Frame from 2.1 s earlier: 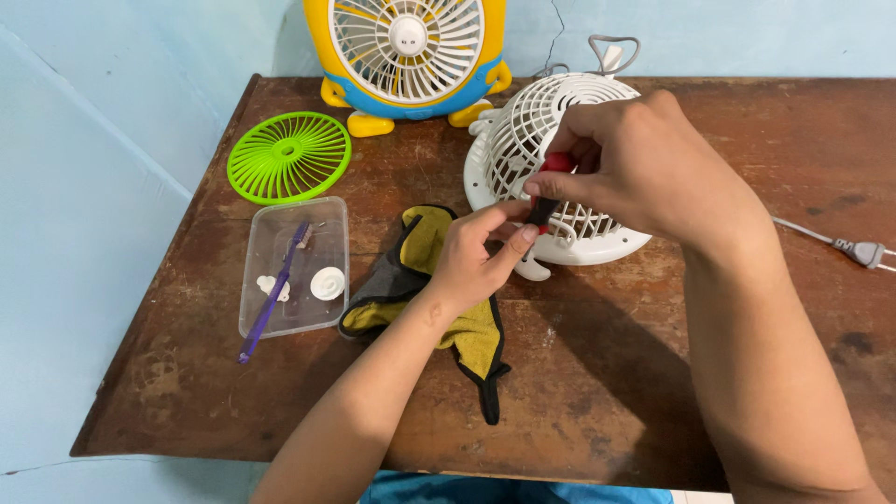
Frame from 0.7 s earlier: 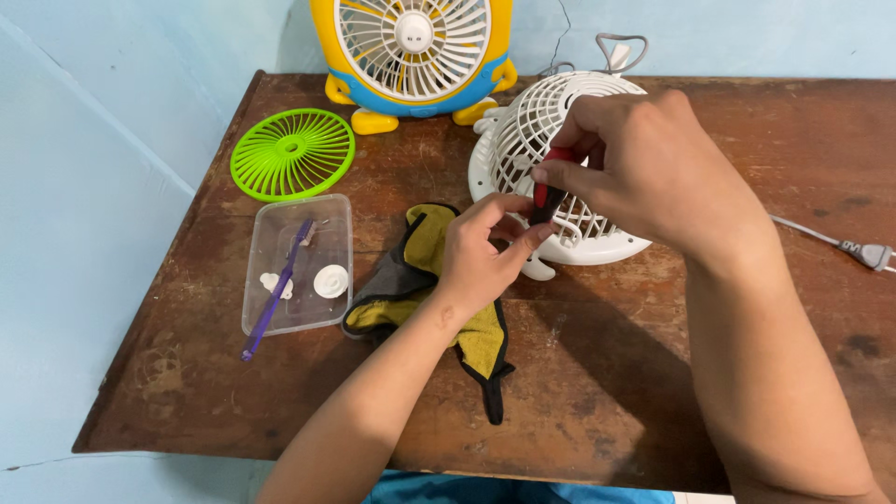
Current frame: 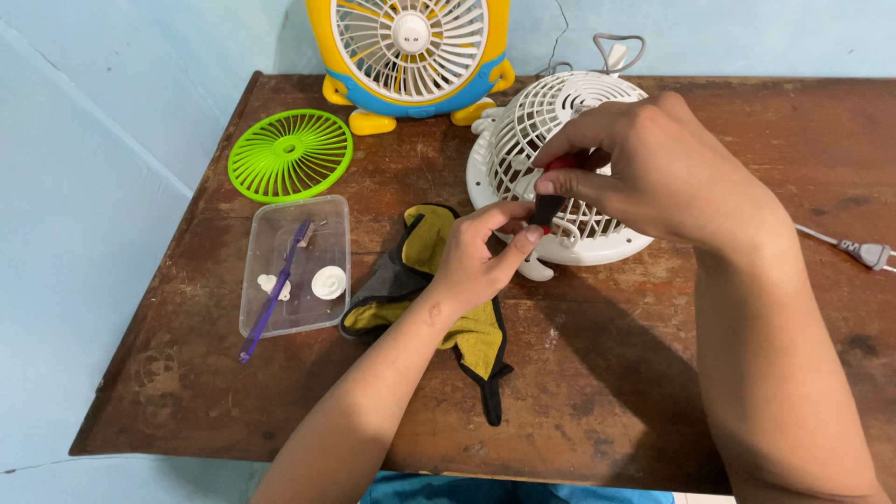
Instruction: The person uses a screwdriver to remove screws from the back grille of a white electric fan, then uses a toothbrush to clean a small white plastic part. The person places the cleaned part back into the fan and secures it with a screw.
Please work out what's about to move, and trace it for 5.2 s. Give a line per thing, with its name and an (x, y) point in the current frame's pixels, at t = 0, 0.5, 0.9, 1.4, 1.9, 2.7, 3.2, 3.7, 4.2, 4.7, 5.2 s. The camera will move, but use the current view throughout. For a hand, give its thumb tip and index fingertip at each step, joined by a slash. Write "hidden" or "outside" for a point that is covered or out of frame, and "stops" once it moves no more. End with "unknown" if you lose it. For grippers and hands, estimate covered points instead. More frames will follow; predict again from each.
red and black screwdriver: (547, 207) (541, 202) (538, 203) (545, 193) (550, 191) (548, 197) (550, 193) (552, 183) (559, 192) (557, 182) (550, 187)
left hand: (541, 231)/(538, 209) (545, 230)/(536, 210) (535, 226)/(542, 217) (547, 225)/(530, 200) (539, 222)/(537, 210) (546, 223)/(540, 204) (541, 226)/(551, 210) (555, 227)/(543, 202) (550, 225)/(560, 210) (549, 221)/(543, 200) (546, 222)/(534, 198)
right hand: (551, 181)/(550, 160) (525, 172)/(564, 160) (548, 186)/(525, 158) (550, 173)/(568, 148) (556, 181)/(539, 148) (539, 149)/(567, 143) (561, 191)/(544, 160) (532, 182)/(567, 151) (571, 184)/(554, 156) (546, 166)/(574, 151) (565, 180)/(543, 151)

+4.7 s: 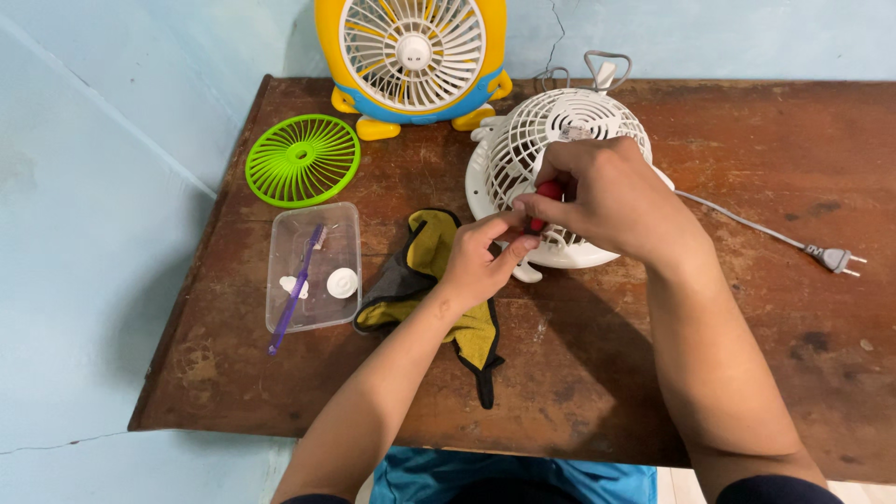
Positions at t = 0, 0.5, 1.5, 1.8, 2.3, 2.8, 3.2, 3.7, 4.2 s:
red and black screwdriver: (540, 210) (533, 218) (532, 224) (531, 226) (530, 225) (529, 212) (532, 211) (531, 225) (528, 221)
left hand: (535, 241)/(531, 221) (532, 243)/(522, 221) (504, 284)/(532, 261) (526, 283)/(523, 269) (534, 233)/(523, 213) (526, 235)/(520, 216) (540, 245)/(520, 222) stops
right hand: (528, 201)/(553, 188) (542, 219)/(523, 194) (517, 183)/(550, 175) (521, 176)/(554, 177) (518, 170)/(557, 178) (530, 220)/(522, 189) (524, 212)/(535, 189) (512, 196)/(552, 188) (527, 211)/(519, 185)

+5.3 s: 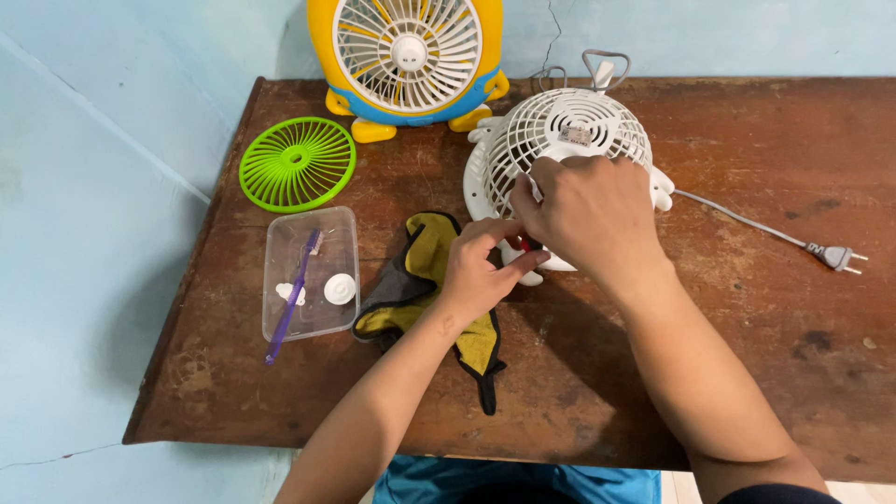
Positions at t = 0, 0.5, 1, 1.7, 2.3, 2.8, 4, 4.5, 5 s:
red and black screwdriver: (526, 241) (534, 228) (536, 216) (534, 231) (539, 213) (534, 225) (529, 230) (535, 227) (535, 227)
left hand: (545, 255)/(528, 231) (530, 256)/(527, 242) (535, 252)/(523, 226) (529, 254)/(524, 236) (533, 250)/(521, 229) (527, 251)/(527, 231) (514, 236)/(525, 215) (530, 245)/(540, 235) (528, 248)/(534, 227)
right hand: (521, 175)/(551, 189) (536, 241)/(513, 211) (523, 227)/(544, 206) (538, 251)/(533, 219) (529, 226)/(558, 201) (544, 236)/(540, 199) (529, 234)/(536, 203) (522, 224)/(557, 199) (535, 232)/(538, 203)

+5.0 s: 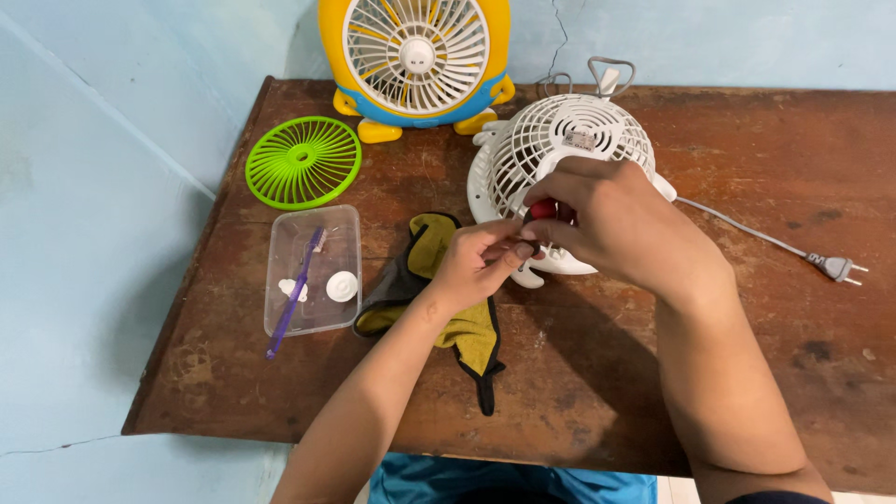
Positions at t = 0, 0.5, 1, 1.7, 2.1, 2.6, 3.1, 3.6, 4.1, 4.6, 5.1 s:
red and black screwdriver: (535, 227) (536, 228) (534, 229) (524, 225) (527, 223) (532, 227) (536, 222) (534, 226) (537, 221) (515, 217) (458, 180)
left hand: (528, 248)/(534, 228) (539, 259)/(538, 241) (536, 262)/(530, 224) (519, 249)/(521, 226) (534, 257)/(524, 233) (531, 258)/(528, 239) (533, 256)/(524, 226) (527, 254)/(524, 238) (527, 254)/(528, 225) (522, 247)/(521, 223) (470, 208)/(478, 193)
right hand: (535, 231)/(538, 203) (517, 218)/(559, 210) (534, 237)/(532, 205) (531, 236)/(521, 203) (521, 228)/(543, 206) (514, 237)/(512, 190) (529, 222)/(552, 199) (517, 216)/(553, 197) (528, 222)/(546, 199) (509, 203)/(527, 199) (546, 251)/(530, 222)

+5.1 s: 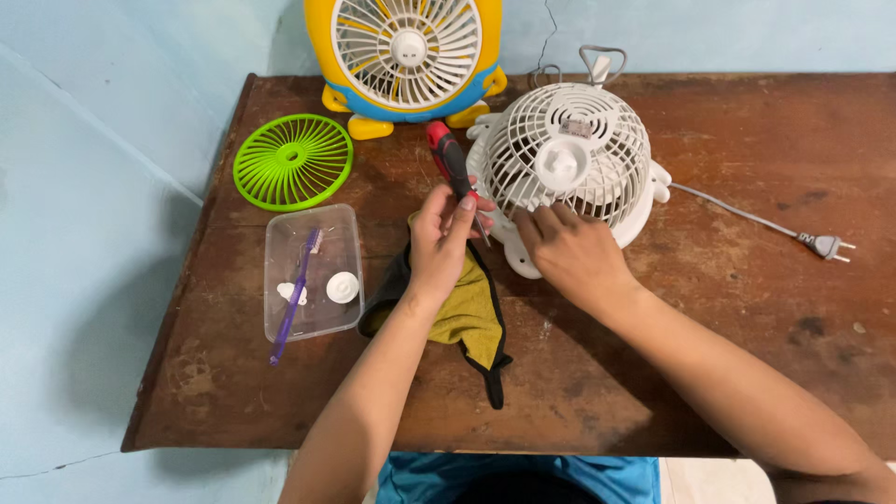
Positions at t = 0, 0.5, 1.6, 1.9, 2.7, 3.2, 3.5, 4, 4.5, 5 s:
red and black screwdriver: (456, 174) (472, 187) (511, 275) (432, 247) (382, 215) (394, 213) (390, 216) (391, 221) (402, 225) (405, 239)
white electric fan: (566, 171) (584, 191) (630, 205) stops
purple toothbrush: (294, 295) (294, 295) (294, 295) (294, 295) (294, 295) (294, 295) (295, 302) (315, 300) (346, 310) (284, 293)
round white plastic cap: (343, 287) (343, 287) (343, 287) (343, 287) (343, 287) (344, 299) (339, 321) stops
small irregular white plastic part: (291, 293) (291, 293) (291, 293) (291, 293) hidden hidden hidden (318, 305) stops
left hand: (469, 201)/(476, 186) (480, 212)/(488, 193) (485, 286)/(487, 260) (360, 297)/(359, 287) (341, 321)/(334, 297) (349, 296)/(347, 303) (320, 292)/(318, 278) (318, 300)/(339, 274) (332, 313)/(343, 301) (299, 287)/(313, 283)
right hand: (547, 242)/(530, 214) (614, 281)/(601, 272) (521, 297)/(515, 260) (460, 259)/(449, 242) (409, 211)/(396, 211) (422, 207)/(411, 208) (421, 212)/(409, 213) (421, 218)/(408, 218) (432, 230)/(422, 225) (424, 262)/(415, 243)

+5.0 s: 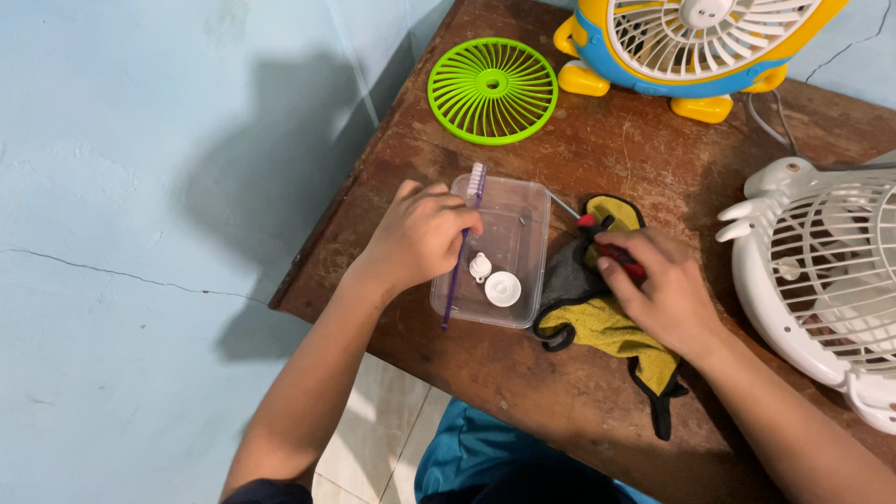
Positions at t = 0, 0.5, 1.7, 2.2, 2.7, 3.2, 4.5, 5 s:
red and black screwdriver: (598, 232) (629, 292) stops
white electric fan: (829, 277) (829, 277) (829, 277) (829, 277) (829, 277) (808, 251) (873, 208) (831, 244)
purple toothbrush: (461, 249) (462, 257) (444, 272) (473, 239) (486, 296) stops
yellow and grey cloth: (608, 301) (611, 296) (649, 320) stops
clear plastic container: (491, 251) (491, 251) (493, 265) (480, 260) (489, 267) (521, 295) stops
left hand: (454, 234)/(469, 235) (473, 255)/(479, 231) (458, 248)/(470, 229) (466, 264)/(476, 235) (546, 295)/(555, 276) (768, 342)/(821, 274) (878, 343)/outside (845, 275)/(814, 190)
right hand: (603, 264)/(601, 238) (561, 336)/(557, 280) (497, 301)/(483, 262) (514, 303)/(494, 265) (664, 365)/(654, 322) outside outside outside

